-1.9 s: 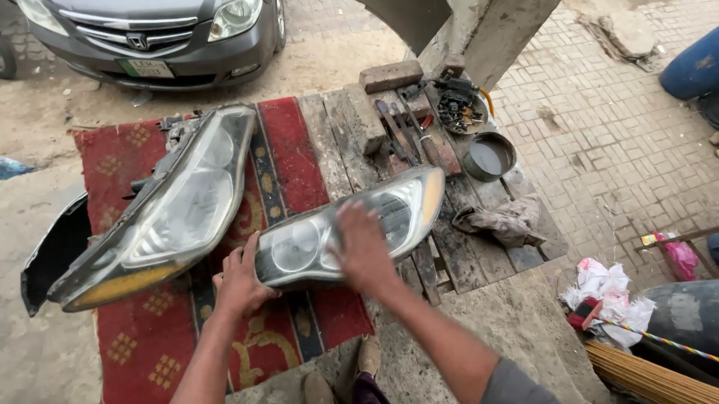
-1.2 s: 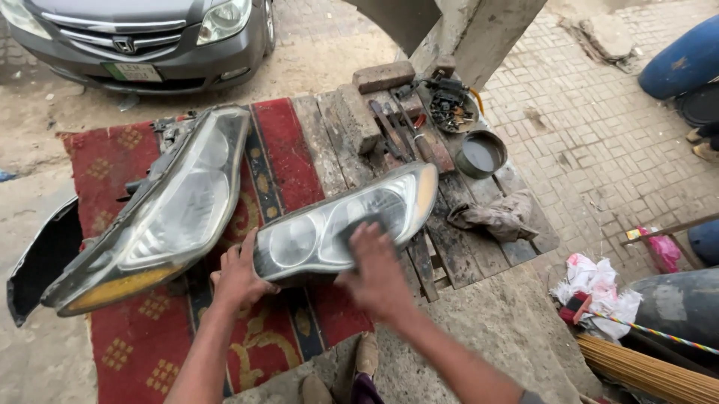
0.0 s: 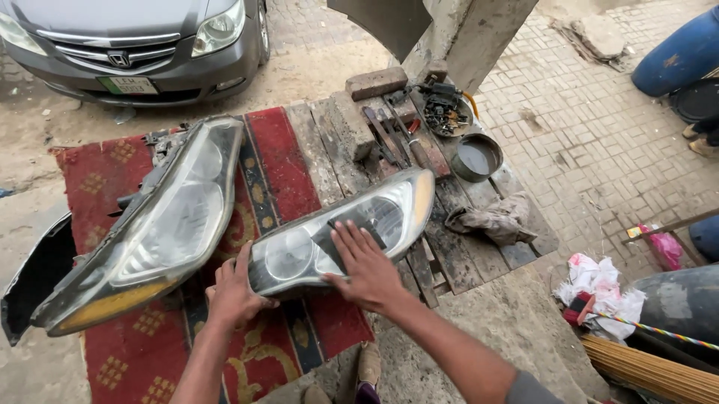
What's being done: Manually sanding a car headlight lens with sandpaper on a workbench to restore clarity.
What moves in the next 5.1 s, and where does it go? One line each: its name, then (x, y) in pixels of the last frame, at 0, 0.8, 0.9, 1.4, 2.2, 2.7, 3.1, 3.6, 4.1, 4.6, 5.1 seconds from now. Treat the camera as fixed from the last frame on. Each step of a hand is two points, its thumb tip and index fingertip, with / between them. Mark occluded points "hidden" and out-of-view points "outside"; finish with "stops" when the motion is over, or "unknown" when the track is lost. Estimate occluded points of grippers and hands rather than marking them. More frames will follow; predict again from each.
dark piece of sandpaper: (346, 238) (398, 219) (391, 219) (363, 250) (372, 224) (381, 211) (364, 210) (302, 235) (366, 225) (382, 219) (345, 252)
left hand: (280, 304)/(247, 244) (282, 302)/(246, 241) (282, 302)/(246, 241) (283, 302)/(247, 241) (279, 302)/(249, 240) (279, 305)/(246, 241) (279, 306)/(247, 242) (267, 297)/(246, 242) (278, 305)/(247, 242) stops
right hand: (328, 267)/(336, 224) (380, 242)/(395, 211) (365, 249)/(387, 211) (336, 296)/(358, 249) (359, 257)/(363, 233) (348, 237)/(375, 203) (324, 230)/(349, 195) (269, 298)/(283, 245) (349, 261)/(357, 225) (354, 250)/(380, 212) (315, 305)/(340, 252)

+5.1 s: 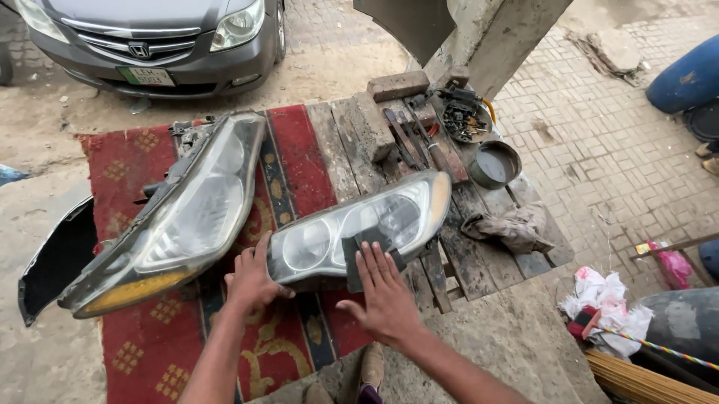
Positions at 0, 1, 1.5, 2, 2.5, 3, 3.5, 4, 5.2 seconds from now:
dark piece of sandpaper: (367, 251) (398, 203) (361, 248) (414, 215) (393, 204) (344, 228) (400, 206) (394, 201) (382, 244)
right hand: (336, 302)/(362, 251) (365, 226)/(390, 195) (338, 294)/(356, 248) (384, 239)/(409, 209) (355, 230)/(383, 194) (315, 278)/(329, 231) (377, 225)/(395, 197) (364, 223)/(383, 193) (364, 285)/(378, 246)

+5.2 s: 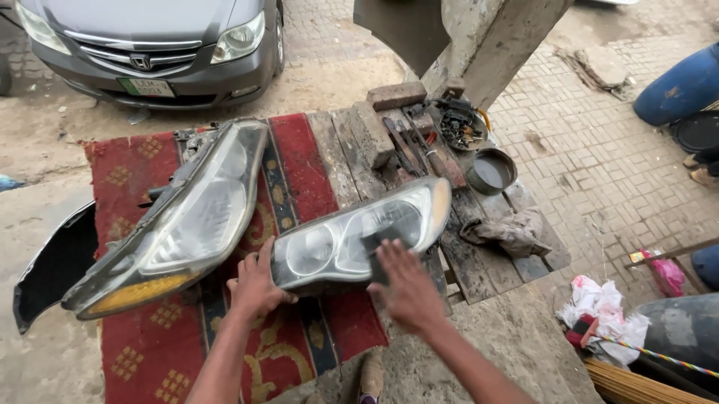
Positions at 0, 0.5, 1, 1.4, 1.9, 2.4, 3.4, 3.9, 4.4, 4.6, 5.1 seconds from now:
car headlight with small amber corner: (361, 237) (360, 236) (360, 234) (362, 236) (362, 235) (362, 235) (360, 237) (353, 241) (355, 243) (354, 244) (341, 245)
dark piece of sandpaper: (384, 246) (408, 231) (369, 257) (373, 257) (405, 231) (360, 234) (387, 229) (402, 240) (408, 239) (403, 242) (386, 236)
left hand: (298, 300)/(272, 238) (298, 299)/(272, 236) (298, 299)/(268, 236) (298, 300)/(270, 237) (297, 298)/(269, 236) (298, 301)/(270, 238) (299, 301)/(270, 238) (273, 306)/(245, 278) (277, 297)/(247, 276) (268, 302)/(242, 277) (244, 285)/(225, 271)
right hand: (367, 286)/(381, 247) (377, 257)/(405, 225) (344, 310)/(361, 261) (353, 310)/(364, 263) (381, 259)/(400, 226) (317, 270)/(347, 222) (368, 257)/(378, 225) (376, 274)/(392, 238) (392, 269)/(403, 238) (384, 280)/(393, 247) (378, 264)/(377, 238)

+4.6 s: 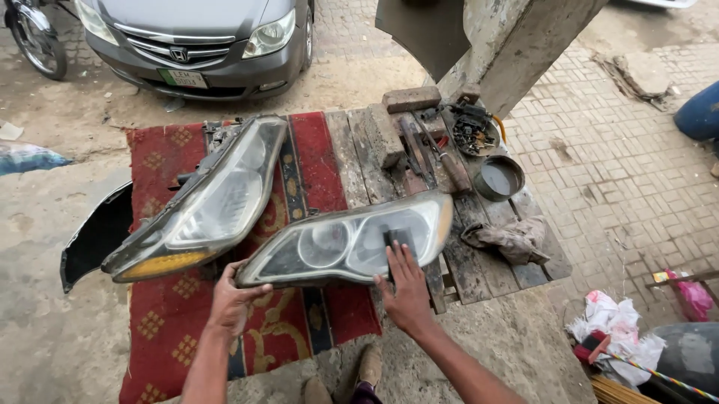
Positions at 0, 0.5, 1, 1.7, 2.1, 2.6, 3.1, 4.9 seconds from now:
car headlight with small amber corner: (353, 240) (340, 240) (319, 249) (335, 249) (351, 242) (355, 238) (351, 236) (356, 244)
dark piece of sandpaper: (398, 242) (382, 235) (357, 246) (373, 254) (389, 250) (381, 235) (361, 237) (369, 244)
left hand: (271, 286)/(250, 262) (251, 268)/(236, 255) (227, 283)/(218, 267) (237, 252)/(231, 250) (255, 241)/(248, 249) (266, 242)/(257, 250) (265, 238)/(255, 248) (261, 236)/(251, 236)
right hand: (377, 276)/(388, 246) (373, 260)/(375, 237) (351, 271)/(353, 247) (365, 279)/(369, 258) (381, 271)/(384, 250) (392, 240)/(399, 223) (368, 238)/(376, 221) (435, 185)/(441, 187)

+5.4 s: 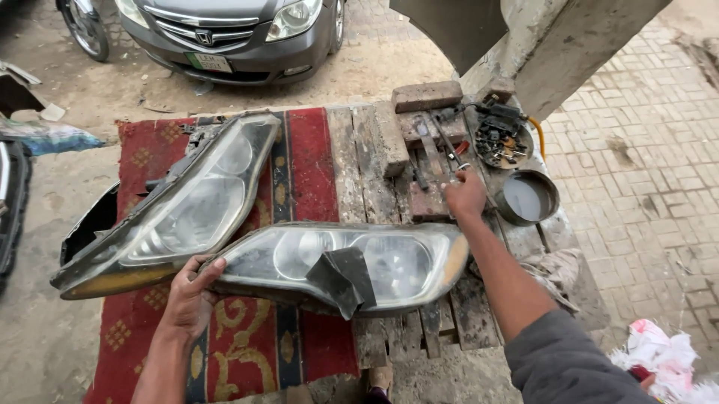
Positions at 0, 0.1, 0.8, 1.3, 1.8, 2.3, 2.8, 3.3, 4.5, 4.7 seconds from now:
car headlight with small amber corner: (343, 268) (339, 267) (338, 264) (336, 265) (333, 266) (329, 271) (326, 278) (321, 286) stops
dark piece of sandpaper: (344, 278) (344, 278) (341, 275) (350, 274) (332, 276) (339, 249) (271, 282) (260, 281) (280, 280) (240, 284)
left hand: (220, 262)/(213, 260) (221, 260)/(215, 258) (234, 254)/(227, 252) (239, 253)/(231, 250) (235, 255)/(227, 251) (232, 260)/(222, 256) (230, 274)/(219, 267) (225, 285)/(216, 276) (231, 285)/(221, 271) (230, 285)/(221, 272)
right hand: (444, 185)/(453, 177) (438, 192)/(443, 182) (338, 271)/(346, 255) (367, 262)/(374, 239) (334, 319)/(332, 273) (347, 257)/(349, 249) (291, 284)/(292, 257) (261, 299)/(259, 274) (294, 270)/(299, 250) (252, 269)/(251, 251)

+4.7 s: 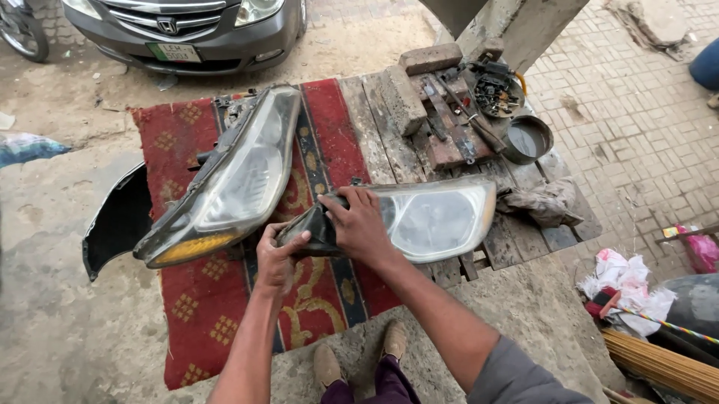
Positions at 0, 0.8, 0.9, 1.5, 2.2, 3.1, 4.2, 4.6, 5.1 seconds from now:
car headlight with small amber corner: (393, 220) (393, 218) (392, 219) (392, 215) (393, 221) (391, 223) (380, 236) (382, 235) (389, 229)
dark piece of sandpaper: (324, 224) (346, 212) (360, 201) (388, 201) (396, 208) (469, 194) (527, 128) (511, 149) (530, 132)
left hand: (312, 228)/(294, 223) (307, 224)/(293, 218) (309, 223)/(294, 217) (307, 227)/(291, 223) (303, 228)/(283, 228) (300, 229)/(281, 230) (279, 246)/(271, 243) (281, 247)/(271, 243) (291, 241)/(278, 237)
right hand: (329, 212)/(326, 196) (335, 211)/(329, 195) (333, 213)/(326, 199) (374, 212)/(371, 192) (392, 217)/(393, 196) (462, 203)/(465, 184) (539, 137)/(542, 121) (515, 153)/(513, 155) (543, 132)/(538, 129)

